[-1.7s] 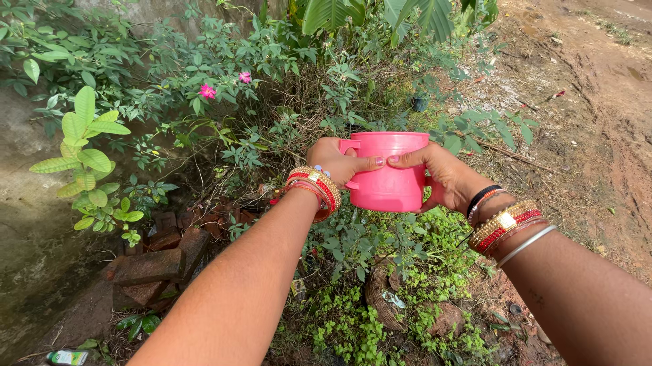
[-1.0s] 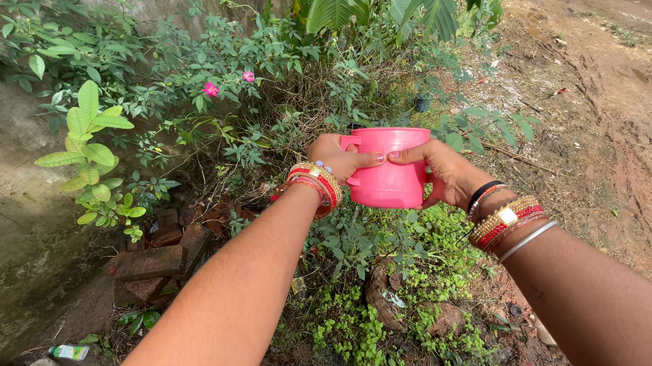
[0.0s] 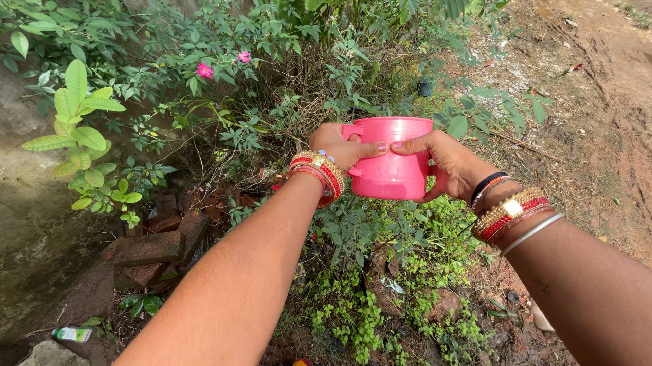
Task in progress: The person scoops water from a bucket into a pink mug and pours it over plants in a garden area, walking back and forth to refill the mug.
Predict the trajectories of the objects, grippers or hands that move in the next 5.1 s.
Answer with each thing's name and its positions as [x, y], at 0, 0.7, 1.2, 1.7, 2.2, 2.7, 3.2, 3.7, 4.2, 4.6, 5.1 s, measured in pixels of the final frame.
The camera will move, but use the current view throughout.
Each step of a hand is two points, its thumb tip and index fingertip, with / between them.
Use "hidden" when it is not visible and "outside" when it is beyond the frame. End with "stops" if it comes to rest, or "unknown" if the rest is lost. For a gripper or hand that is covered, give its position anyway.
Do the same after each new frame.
pink plastic mug: [391, 158] [390, 158] [387, 154] [388, 153] [390, 152] [394, 152] [396, 149] stops
left hand: [384, 151]/[359, 148] [382, 153]/[355, 150] [379, 149]/[354, 146] [380, 148]/[359, 145] [383, 147]/[362, 143] [386, 147]/[366, 141] [386, 144]/[367, 138] stops

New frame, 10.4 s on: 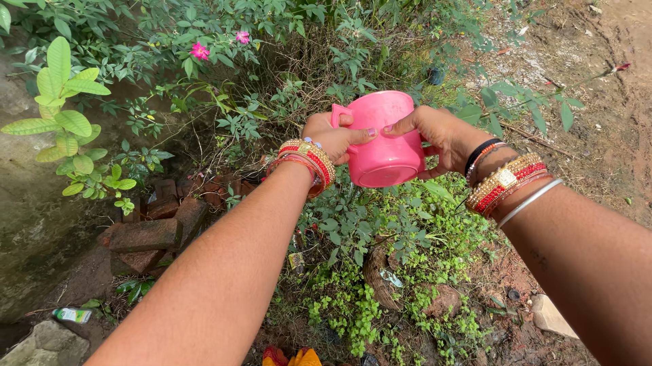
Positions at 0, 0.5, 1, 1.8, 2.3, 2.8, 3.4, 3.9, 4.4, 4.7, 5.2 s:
pink plastic mug: [384, 139] [374, 139] [390, 143] [413, 155] [414, 158] [369, 144] [213, 172] outside outside outside hidden
left hand: [372, 134]/[356, 123] [364, 134]/[345, 128] [378, 137]/[360, 129] [402, 149]/[384, 138] [403, 154]/[382, 140] [360, 144]/[341, 128] [172, 196]/[179, 182] outside outside outside unknown
right hand: [384, 133]/[394, 128] [375, 132]/[385, 130] [391, 132]/[399, 133] [416, 141]/[424, 147] [417, 145]/[425, 151] [371, 135]/[380, 132] [230, 179]/[241, 143] outside/[14, 320] outside outside unknown

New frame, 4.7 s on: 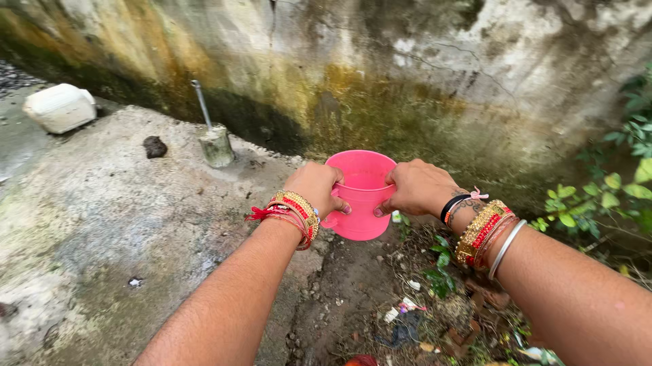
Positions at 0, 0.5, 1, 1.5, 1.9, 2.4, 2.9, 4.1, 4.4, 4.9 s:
pink plastic mug: [360, 195] [245, 150] [118, 165] outside outside outside outside outside outside outside
left hand: [347, 215]/[336, 189] [236, 175]/[220, 157] [121, 187]/[85, 180] outside outside outside outside outside outside outside
right hand: [378, 218]/[395, 199] [265, 165]/[273, 149] [145, 167]/[155, 147] [8, 199]/[14, 180] outside outside outside outside outside outside

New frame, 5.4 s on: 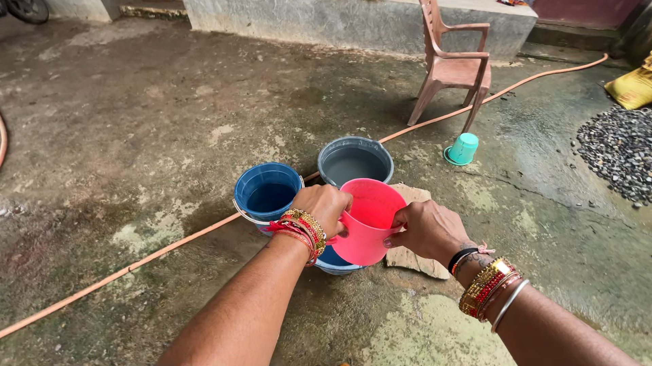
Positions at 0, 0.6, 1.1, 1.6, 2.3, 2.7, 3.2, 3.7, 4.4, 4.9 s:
pink plastic mug: [368, 221] [366, 183] [353, 177] [350, 203] [343, 240] [339, 249] [340, 253] [343, 257] [341, 243] [358, 186]
left hand: [344, 234]/[344, 211] [343, 193]/[346, 184] [330, 178]/[334, 173] [329, 211]/[333, 201] [331, 244]/[331, 236] [333, 258]/[327, 248] [334, 263]/[329, 255] [336, 267]/[332, 258] [332, 256]/[329, 246] [347, 201]/[343, 188]
right hand: [386, 247]/[394, 231] [370, 211]/[376, 206] [355, 194]/[367, 190] [354, 216]/[363, 214] [339, 243]/[354, 244] [334, 253]/[347, 253] [339, 262]/[348, 261] [345, 274]/[352, 274] [345, 254]/[353, 255] [362, 200]/[369, 197]

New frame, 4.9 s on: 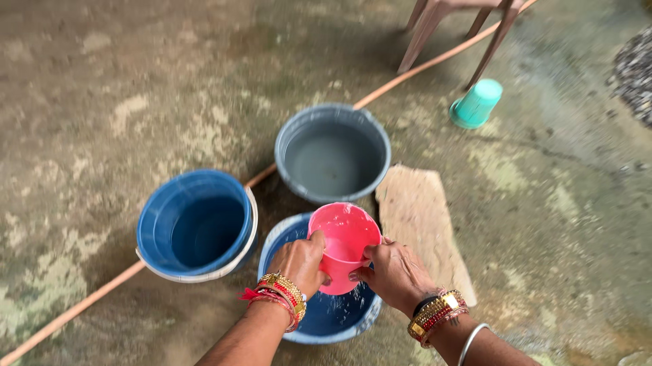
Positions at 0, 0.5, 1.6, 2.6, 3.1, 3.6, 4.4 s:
pink plastic mug: [342, 246] [468, 198] hidden hidden hidden hidden hidden
left hand: [326, 280]/[315, 252] [428, 245]/[409, 192] unknown
right hand: [355, 280]/[367, 267] [480, 259]/[515, 229] unknown

